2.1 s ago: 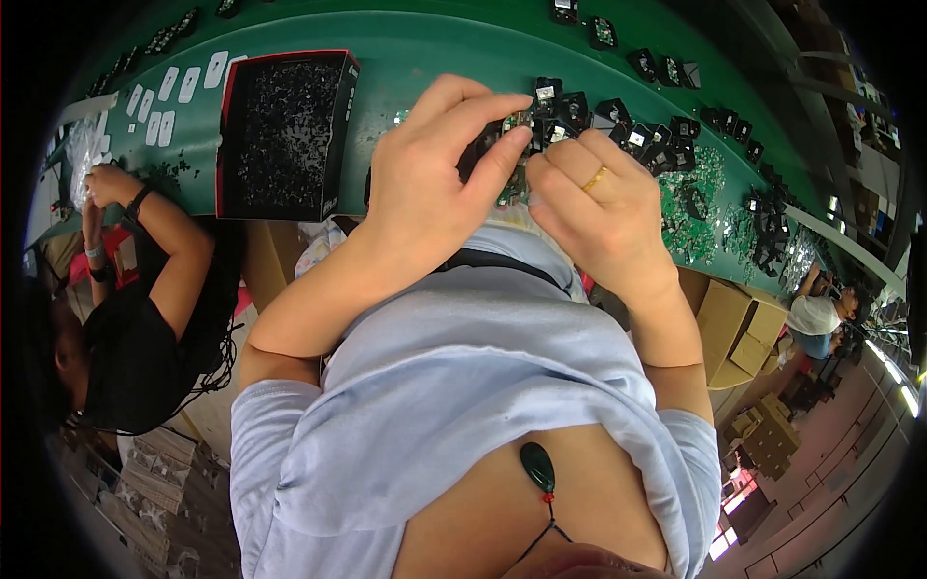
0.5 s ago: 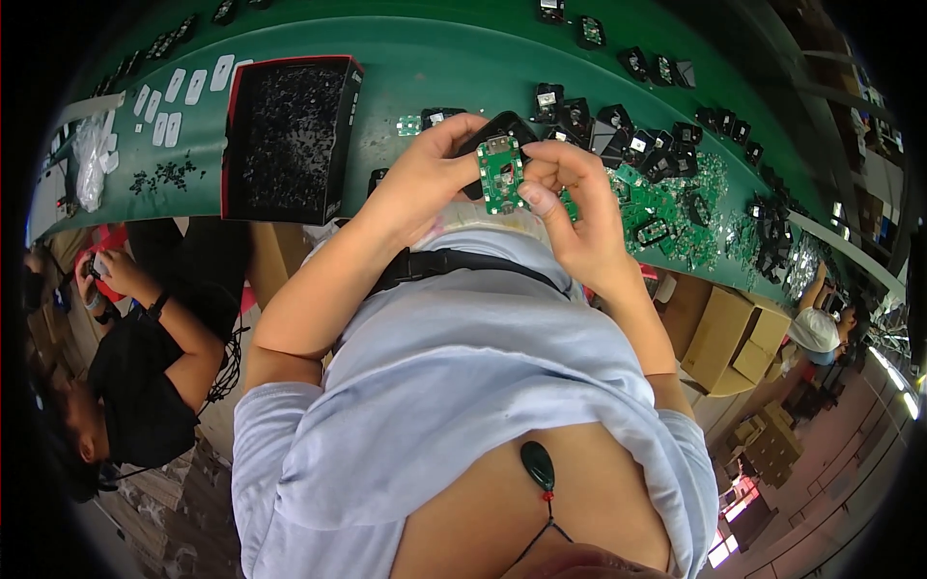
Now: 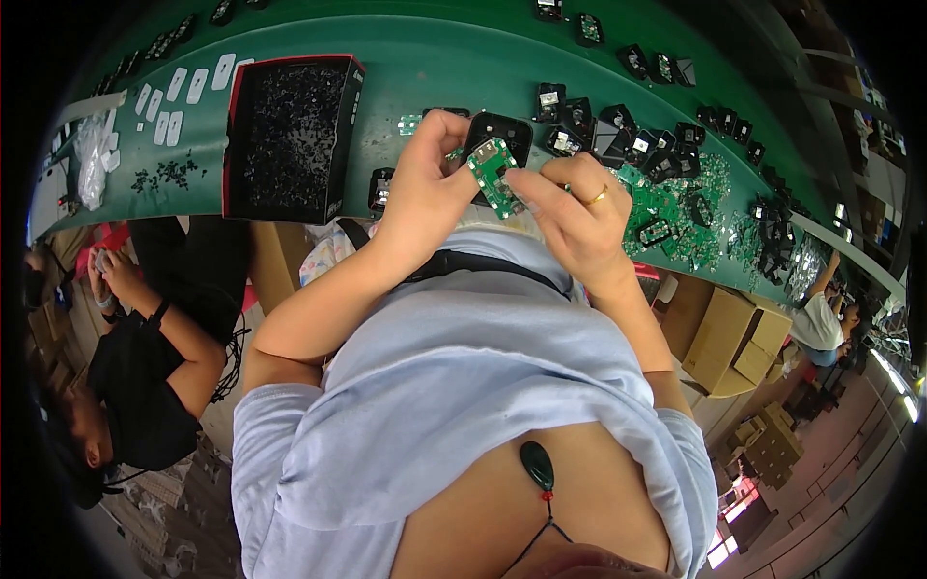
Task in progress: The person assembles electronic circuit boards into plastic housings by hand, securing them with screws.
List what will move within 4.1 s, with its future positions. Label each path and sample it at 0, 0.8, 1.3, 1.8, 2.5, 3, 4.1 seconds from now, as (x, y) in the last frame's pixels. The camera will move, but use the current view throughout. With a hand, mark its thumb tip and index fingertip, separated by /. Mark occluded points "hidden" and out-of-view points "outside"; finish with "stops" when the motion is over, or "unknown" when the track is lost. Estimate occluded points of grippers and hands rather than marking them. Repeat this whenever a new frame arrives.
black plastic housing: (497, 148) (502, 99) outside outside (609, 29) stops
green circuit board: (497, 177) (503, 112) outside outside (611, 28) stops
black plastic housing: (546, 6) (546, 6) (546, 6) (506, 33) (436, 190) (492, 162) (492, 135)
left hand: (494, 154)/(489, 138) (501, 141)/(481, 118) (462, 43)/(450, 39) (503, 15)/outside (433, 188)/(428, 180) (490, 155)/(496, 143) (496, 122)/(505, 118)
right hand: (530, 196)/(518, 173) (521, 173)/(519, 139) (535, 50)/(561, 34) (494, 51)/outside (557, 226)/(606, 197) (569, 181)/(591, 165) (579, 181)/(581, 164)

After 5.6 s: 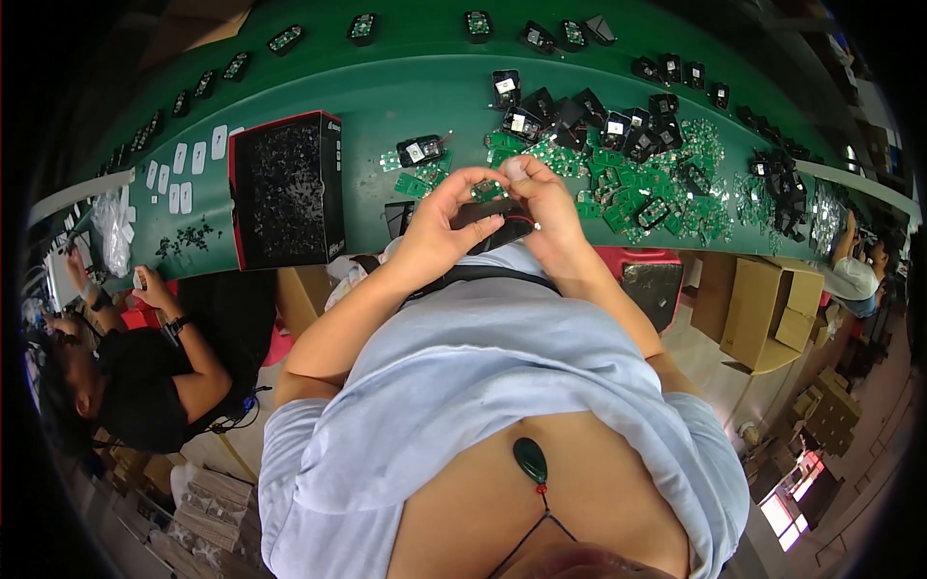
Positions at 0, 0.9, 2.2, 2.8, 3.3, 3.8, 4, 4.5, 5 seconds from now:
black plastic housing: (492, 224) (450, 177) (414, 178) (436, 154) (421, 156) (377, 158) (370, 159) (400, 154) (447, 180)
green circuit board: (490, 190) (495, 171) (490, 163) hidden hidden hidden hidden hidden hidden
left hand: (501, 221)/(504, 180) (448, 162)/(450, 151) (411, 166)/(422, 164) (434, 143)/(442, 141) (416, 144)/(423, 141) (374, 150)/(376, 145) (366, 150)/(371, 149) (395, 142)/(403, 141) (441, 165)/(451, 150)
right hand: (510, 158)/(504, 165) (499, 152)/(491, 146) (510, 159)/(510, 161) unknown

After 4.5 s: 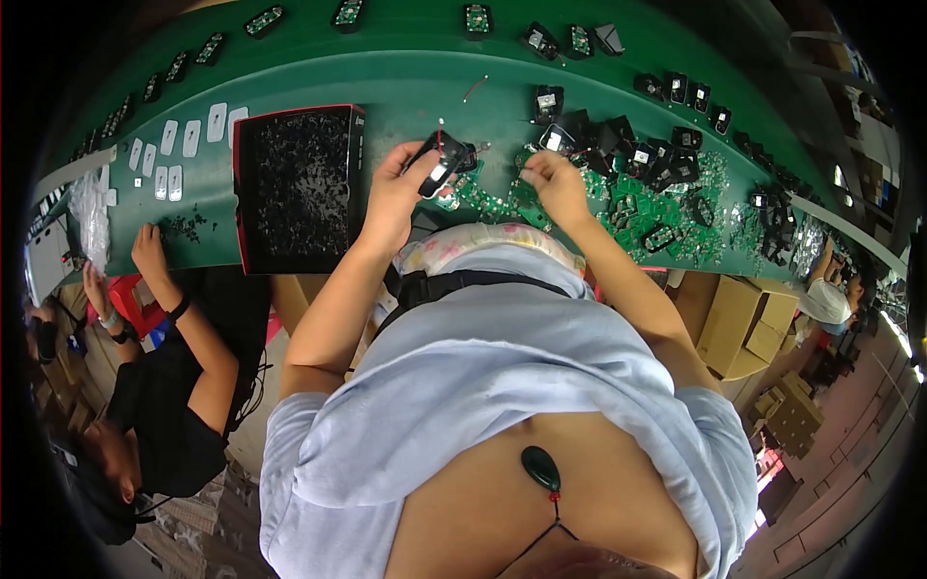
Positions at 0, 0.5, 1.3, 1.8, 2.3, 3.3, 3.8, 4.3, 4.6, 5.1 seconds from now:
black plastic housing: (436, 162) (500, 216) (493, 220) (494, 235) (502, 238) (512, 272) (501, 288) (504, 296) (500, 288) (500, 244)
green circuit board: (526, 162) (540, 182) (556, 210) (530, 213) (531, 227) (550, 281) (540, 270) (537, 271) (531, 265) (548, 218)
left hand: (434, 150)/(439, 147) (490, 190)/(499, 173) (480, 186)/(477, 175) (490, 192)/(487, 173) (522, 211)/(508, 182) (535, 231)/(532, 215) (523, 228)/(521, 199) (522, 231)/(523, 206) (517, 224)/(515, 201) (499, 211)/(489, 166)
right hand: (524, 172)/(528, 163) (556, 157)/(557, 149) (568, 202)/(576, 158) (549, 204)/(562, 165) (543, 209)/(549, 198) (546, 234)/(557, 225) (551, 248)/(565, 246) (548, 247)/(553, 244) (541, 236)/(543, 229) (556, 212)/(580, 165)

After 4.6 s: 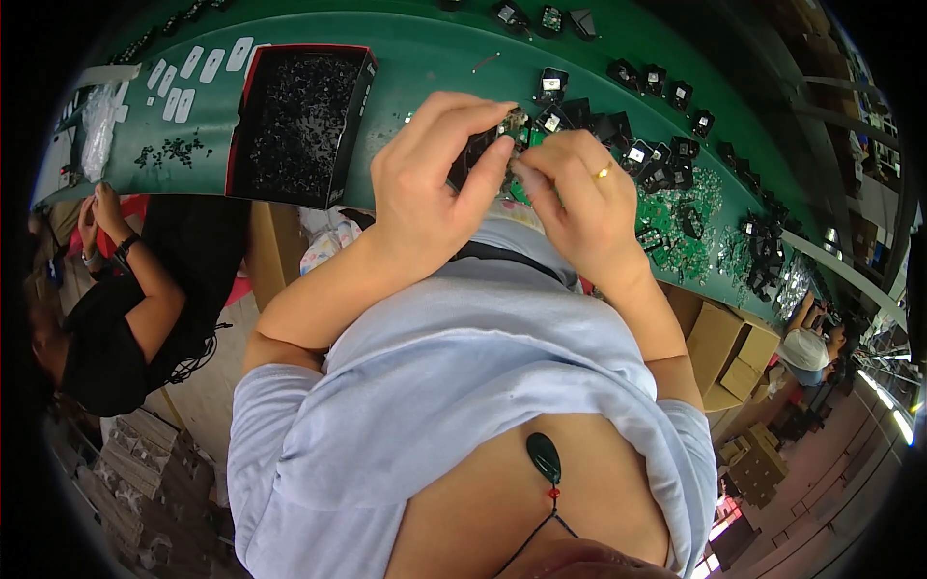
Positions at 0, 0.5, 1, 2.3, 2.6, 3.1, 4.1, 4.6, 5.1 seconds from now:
black plastic housing: (478, 153) (485, 132) (504, 133) (431, 28) outside outside stops
green circuit board: (514, 145) (537, 134) (518, 158) (430, 27) outside outside stops
black plastic housing: (510, 16) (510, 16) (510, 16) (510, 16) (510, 16) outside (487, 116) (521, 137) (557, 158)
green circuit board: hidden hidden hidden hidden hidden hidden hidden (533, 141) (553, 134)
left hand: (505, 139)/(506, 111) (488, 136)/(486, 95) (498, 144)/(501, 124) (427, 60)/(420, 48) outside outside (450, 159)/(466, 137) (476, 134)/(481, 126) (496, 143)/(496, 127)
right hand: (528, 169)/(531, 151) (545, 152)/(574, 114) (524, 173)/(525, 162) (493, 78)/(498, 71) (489, 73)/(494, 64) (484, 42)/(493, 11) (521, 149)/(520, 140) (552, 123)/(530, 115) (558, 152)/(546, 125)

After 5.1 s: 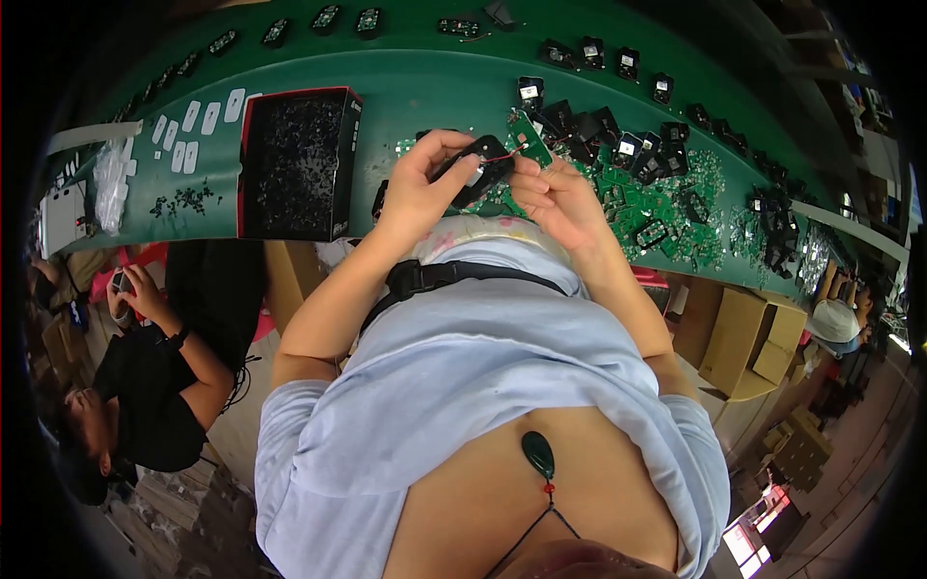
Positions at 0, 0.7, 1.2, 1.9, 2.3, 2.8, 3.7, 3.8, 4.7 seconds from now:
black plastic housing: (477, 168) (463, 165) (477, 166) (464, 153) (468, 159) (462, 156) (453, 158) stops
green circuit board: (530, 142) (496, 151) (496, 151) (484, 139) stops
left hand: (476, 160)/(474, 144) (491, 160)/(482, 134) (492, 159)/(483, 127) (473, 151)/(463, 123) (494, 170)/(486, 127) (476, 162)/(470, 135) (481, 164)/(490, 146) (480, 164)/(490, 148) (475, 158)/(473, 130)
right hand: (536, 158)/(522, 134) (510, 163)/(528, 133) (525, 143)/(530, 133) (497, 157)/(513, 135) (500, 151)/(507, 125) (499, 160)/(510, 124) (501, 165)/(505, 160) (499, 169)/(504, 160) (493, 167)/(502, 158)

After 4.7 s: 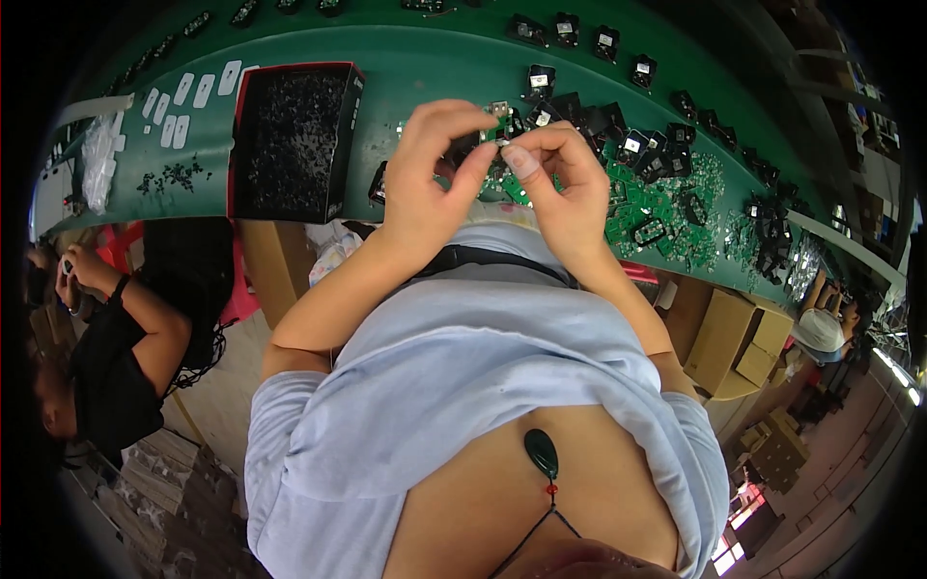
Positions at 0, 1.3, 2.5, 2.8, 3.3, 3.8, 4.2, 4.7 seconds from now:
black plastic housing: (466, 151) (466, 154) (465, 139) (498, 130) (493, 130) (377, 107) (344, 98) (322, 87)
green circuit board: (500, 132) (504, 130) (488, 128) (507, 128) (501, 132) (380, 131) (344, 100) (323, 86)
black and red box of small parts: (294, 140) (294, 140) (294, 140) (294, 140) (294, 140) (285, 130) (285, 127) (277, 124)
left hand: (488, 146)/(489, 117) (489, 147)/(488, 118) (477, 134)/(481, 108) (491, 138)/(498, 112) (486, 143)/(494, 86) (377, 115)/(379, 99) (337, 97)/(344, 88) (319, 96)/(324, 78)
right hand: (505, 157)/(515, 149) (526, 167)/(523, 151) (497, 157)/(513, 126) (495, 162)/(531, 116) (515, 142)/(524, 118) (390, 151)/(409, 119) (359, 109)/(349, 101) (333, 89)/(325, 83)

